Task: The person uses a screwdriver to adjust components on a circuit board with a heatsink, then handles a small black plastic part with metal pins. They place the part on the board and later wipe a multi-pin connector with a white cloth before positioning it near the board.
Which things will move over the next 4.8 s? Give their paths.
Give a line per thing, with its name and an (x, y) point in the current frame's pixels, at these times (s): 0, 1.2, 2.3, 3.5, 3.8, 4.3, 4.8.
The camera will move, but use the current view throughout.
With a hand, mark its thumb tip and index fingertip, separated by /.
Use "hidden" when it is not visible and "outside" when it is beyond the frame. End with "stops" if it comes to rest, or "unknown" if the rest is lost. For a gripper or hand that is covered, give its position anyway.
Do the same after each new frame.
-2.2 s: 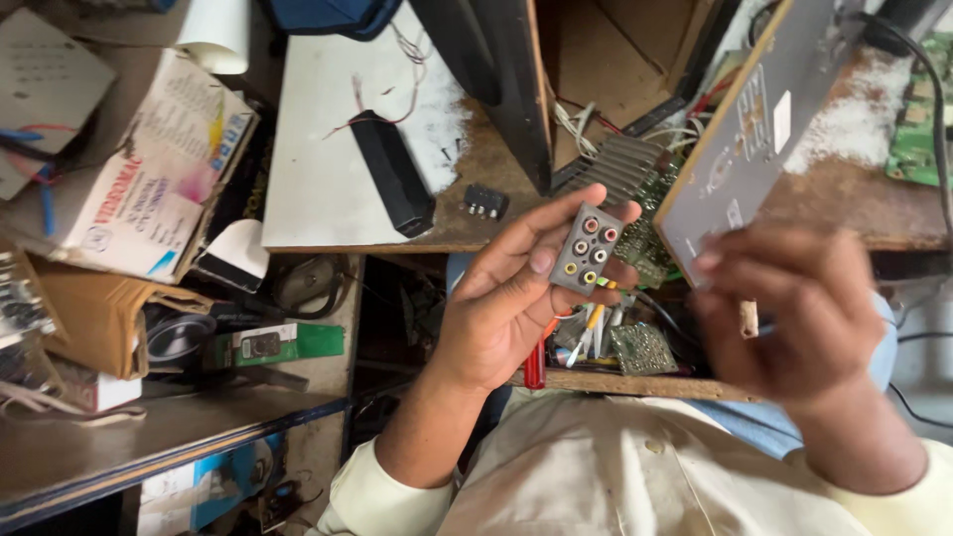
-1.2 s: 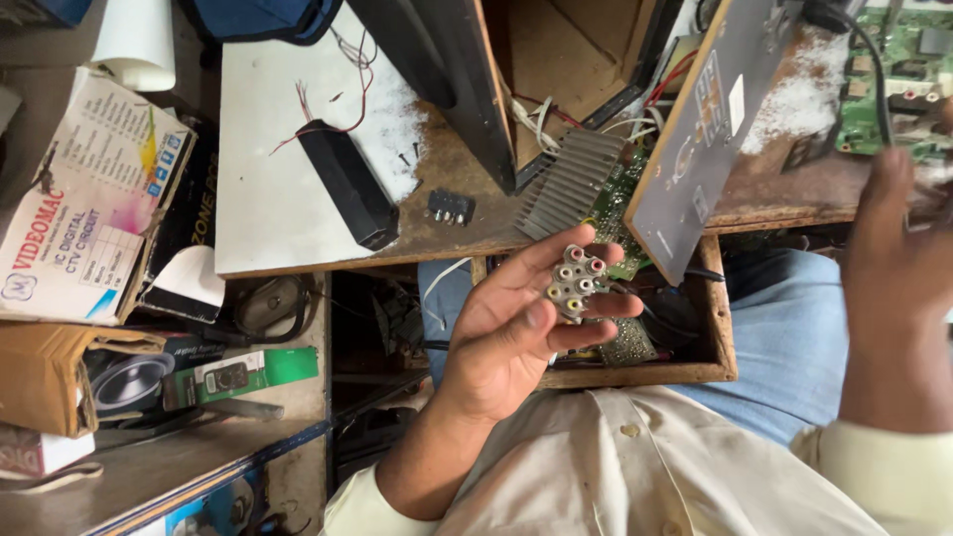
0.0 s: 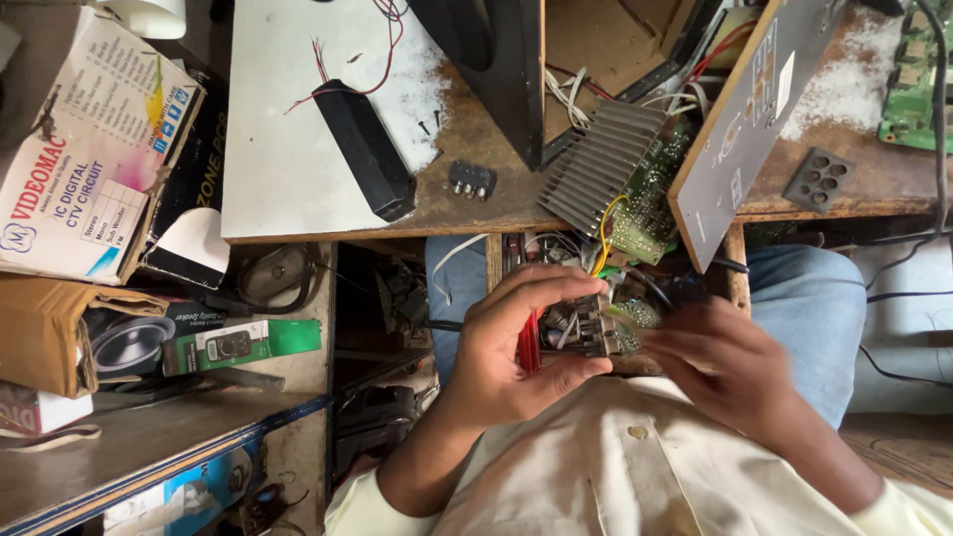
six-socket RCA connector block: (591, 328) (615, 372) (511, 287) (532, 290) (539, 285) (512, 284) (542, 321)
green and white toothbrush: (652, 337) (657, 373) (602, 323) (603, 329) (599, 323) (623, 327) (640, 340)
left hand: (605, 372)/(587, 291) (621, 388)/(597, 345) (520, 309)/(479, 267) (548, 321)/(509, 284) (562, 317)/(484, 303) (525, 306)/(427, 279) (512, 314)/(556, 292)
right hand: (656, 354)/(655, 330) (668, 400)/(650, 356) (640, 351)/(599, 306) (640, 381)/(597, 321) (635, 372)/(600, 311) (664, 370)/(626, 316) (672, 341)/(642, 320)

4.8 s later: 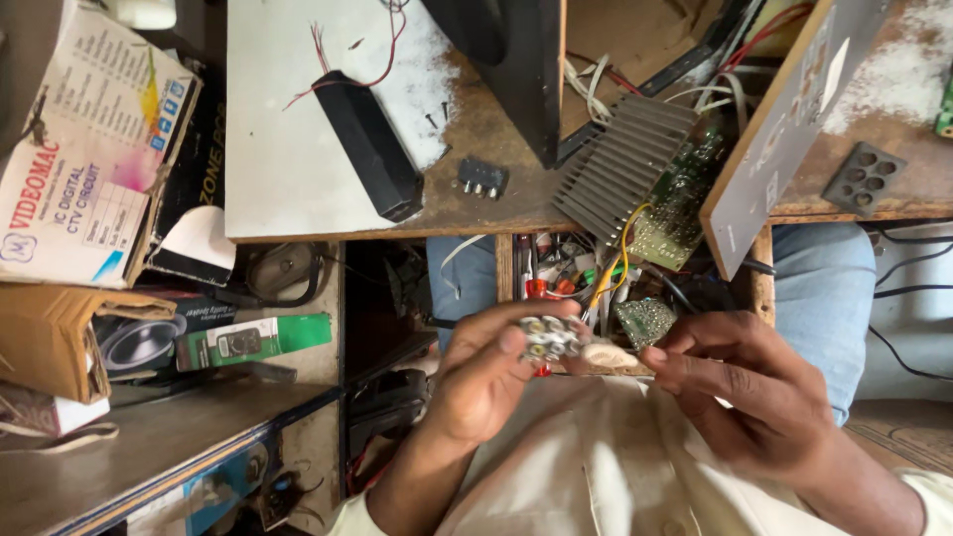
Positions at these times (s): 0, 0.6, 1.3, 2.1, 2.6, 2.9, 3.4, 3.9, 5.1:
six-socket RCA connector block: (549, 338) (551, 353) (545, 339) (543, 332) (549, 355) (513, 325) (545, 312) (568, 352) (510, 348)
green and white toothbrush: (652, 362) (665, 369) (626, 365) (632, 372) (607, 377) (638, 358) (642, 339) (653, 343) (629, 330)
left hand: (517, 332)/(564, 306) (519, 347)/(569, 329) (520, 344)/(549, 316) (516, 346)/(528, 317) (522, 388)/(524, 344) (482, 348)/(492, 287) (520, 343)/(533, 293) (565, 388)/(556, 331) (545, 369)/(496, 316)
right hand: (687, 362)/(656, 343) (700, 384)/(665, 356) (670, 368)/(628, 355) (676, 380)/(641, 370) (643, 379)/(617, 376) (652, 351)/(633, 337) (658, 342)/(644, 326) (673, 346)/(653, 327) (668, 354)/(621, 330)

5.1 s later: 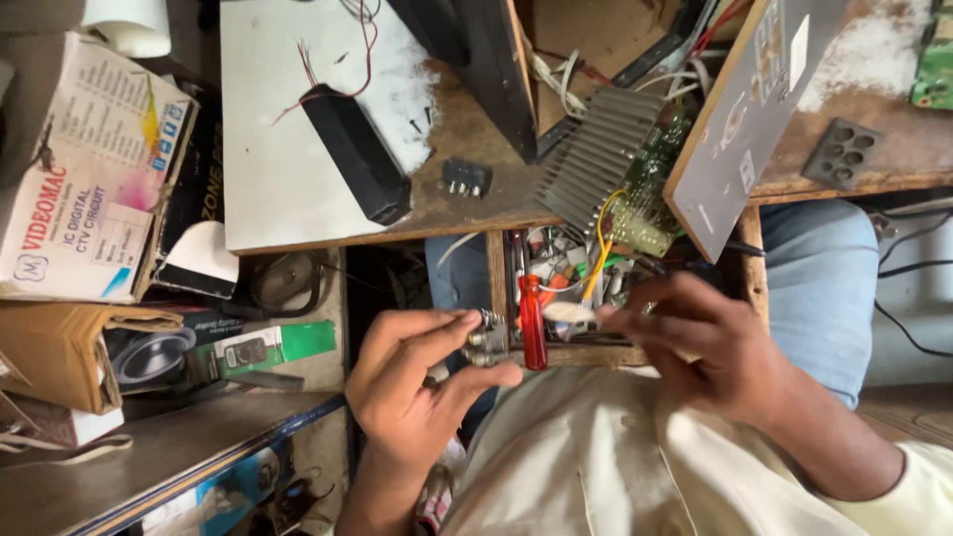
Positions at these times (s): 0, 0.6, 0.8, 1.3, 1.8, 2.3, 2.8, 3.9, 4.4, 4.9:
six-socket RCA connector block: (485, 339) (505, 332) (504, 328) (502, 320) (529, 356) (521, 348) (548, 337) (549, 351) (526, 352) (504, 335)
green and white toothbrush: (610, 316) (589, 348) (570, 345) (628, 318) (605, 358) (615, 343) (589, 346) (603, 329) (596, 335) (606, 352)
left hand: (522, 358)/(469, 309) (526, 364)/(504, 309) (520, 349)/(526, 315) (516, 344)/(490, 289) (564, 397)/(527, 298) (555, 383)/(500, 288) (578, 363)/(541, 309) (580, 382)/(471, 255) (543, 390)/(459, 248) (524, 378)/(493, 298)
right hand: (651, 337)/(601, 316) (621, 360)/(574, 340) (597, 372)/(557, 350) (653, 332)/(624, 304) (634, 371)/(596, 350) (659, 365)/(613, 335) (622, 357)/(592, 339) (624, 329)/(601, 316) (641, 345)/(598, 331) (654, 358)/(604, 345)

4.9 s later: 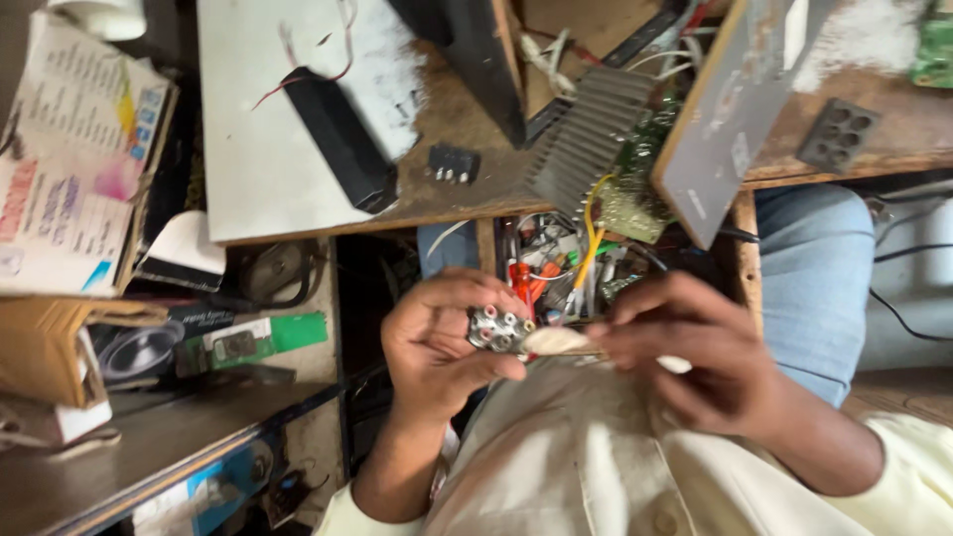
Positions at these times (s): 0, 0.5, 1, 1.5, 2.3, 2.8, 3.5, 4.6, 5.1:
six-socket RCA connector block: (499, 329) (482, 311) (481, 295) (511, 324) (538, 389) (488, 390) (501, 324) (510, 287) (536, 272)
green and white toothbrush: (603, 347) (598, 339) (590, 330) (607, 289) (582, 383) (612, 315) (629, 290) stops
black speaker back panel: (742, 82) (742, 82) (742, 82) (742, 82) (742, 82) (742, 82) (742, 82) (742, 82) (728, 107)
left hand: (519, 373)/(488, 292) (468, 337)/(478, 287) (458, 309)/(470, 271) (503, 293)/(538, 289) (536, 441)/(562, 349) (484, 437)/(514, 343) (510, 375)/(508, 280) (469, 280)/(515, 265) (499, 294)/(521, 253)
right hand: (652, 354)/(601, 340) (639, 337)/(596, 329) (625, 334)/(593, 325) (623, 308)/(609, 279) (637, 386)/(588, 380) (637, 338)/(618, 324) (631, 375)/(643, 346) (697, 224)/(719, 179) (770, 76)/outside

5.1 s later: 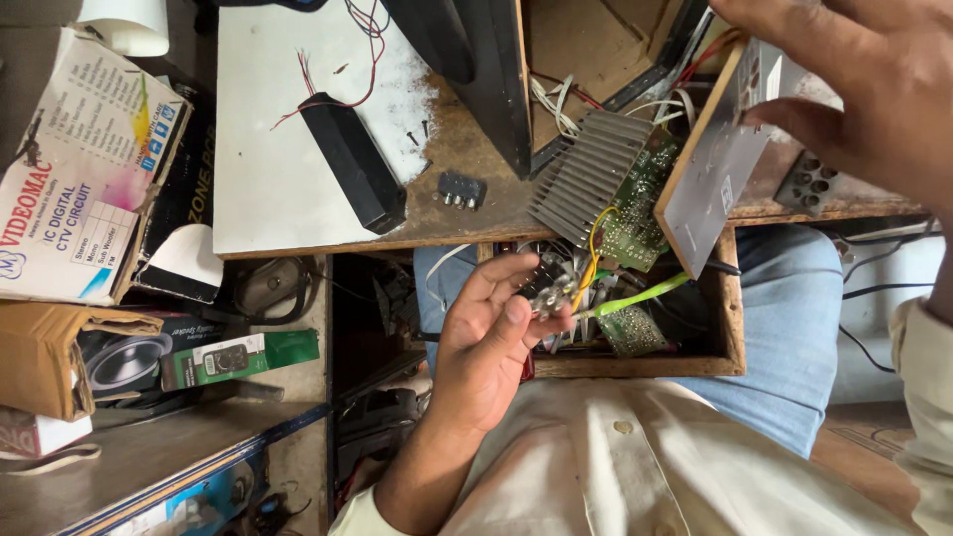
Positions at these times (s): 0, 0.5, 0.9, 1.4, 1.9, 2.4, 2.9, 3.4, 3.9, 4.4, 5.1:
six-socket RCA connector block: (548, 284) (610, 147) (664, 131) (723, 113) (725, 114) (748, 121) (764, 122) (737, 127) (706, 82) (719, 131) (736, 131)
black speaker back panel: (727, 134) (739, 116) (767, 104) (798, 93) (826, 93) (846, 100) (843, 104) (841, 106) (856, 105) (846, 106) (844, 109)
left hand: (514, 304)/(533, 267) (587, 166)/(584, 119) (713, 76)/(704, 53) (685, 80)/(687, 68) (683, 95)/(693, 75) (718, 68)/(719, 37) (741, 63)/(736, 62) (719, 101)/(725, 66) (718, 109)/(739, 17) (683, 146)/(691, 90) (705, 150)/(698, 73)
right hand: (761, 108)/(734, 3) (805, 64)/outside (812, 59)/outside (842, 69)/outside (858, 73)/outside (877, 65)/outside (870, 70)/outside (878, 73)/outside (878, 75)/outside (870, 77)/outside (863, 75)/outside

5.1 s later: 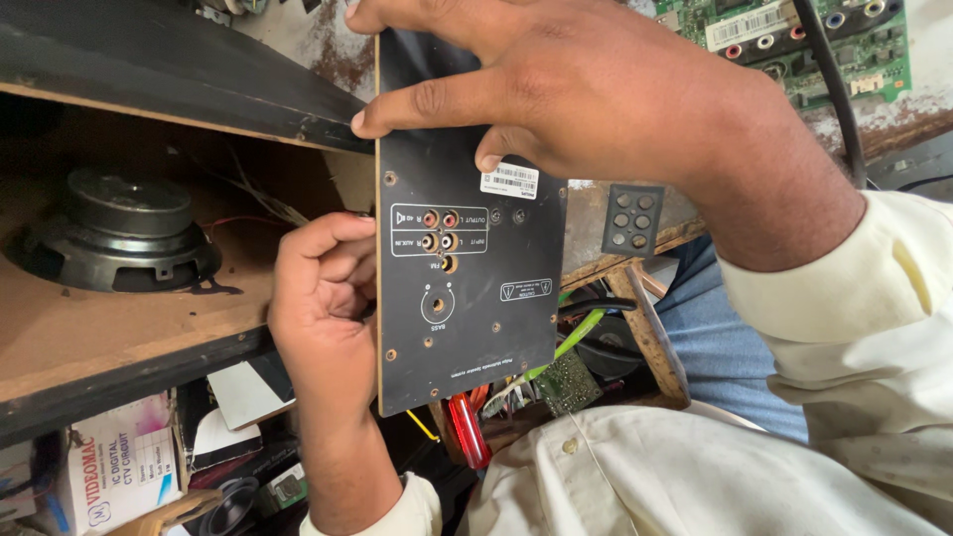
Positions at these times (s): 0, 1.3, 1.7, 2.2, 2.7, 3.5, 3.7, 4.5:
six-socket RCA connector block: (438, 240) (459, 236) (526, 197) (545, 188) (539, 195) (518, 204) stops
black speaker back panel: (471, 211) (468, 205) (540, 193) (558, 180) (555, 186) (539, 195) stops
circuit board with heatsink: hidden (212, 409) (212, 409) (289, 341) (184, 430) (191, 437) (224, 382) (292, 311)
left hand: (417, 270)/(361, 228) (449, 353)/(353, 241) (386, 364)/(298, 292) (420, 295)/(304, 264) (377, 349)/(238, 320) (364, 354)/(319, 312) (389, 352)/(372, 331) (302, 271)/(311, 237)
right hand: (488, 161)/(363, 117) (561, 182)/(481, 159) (575, 160)/(504, 161) (595, 161)/(526, 158) (588, 170)/(521, 161) (568, 174)/(495, 173) stops

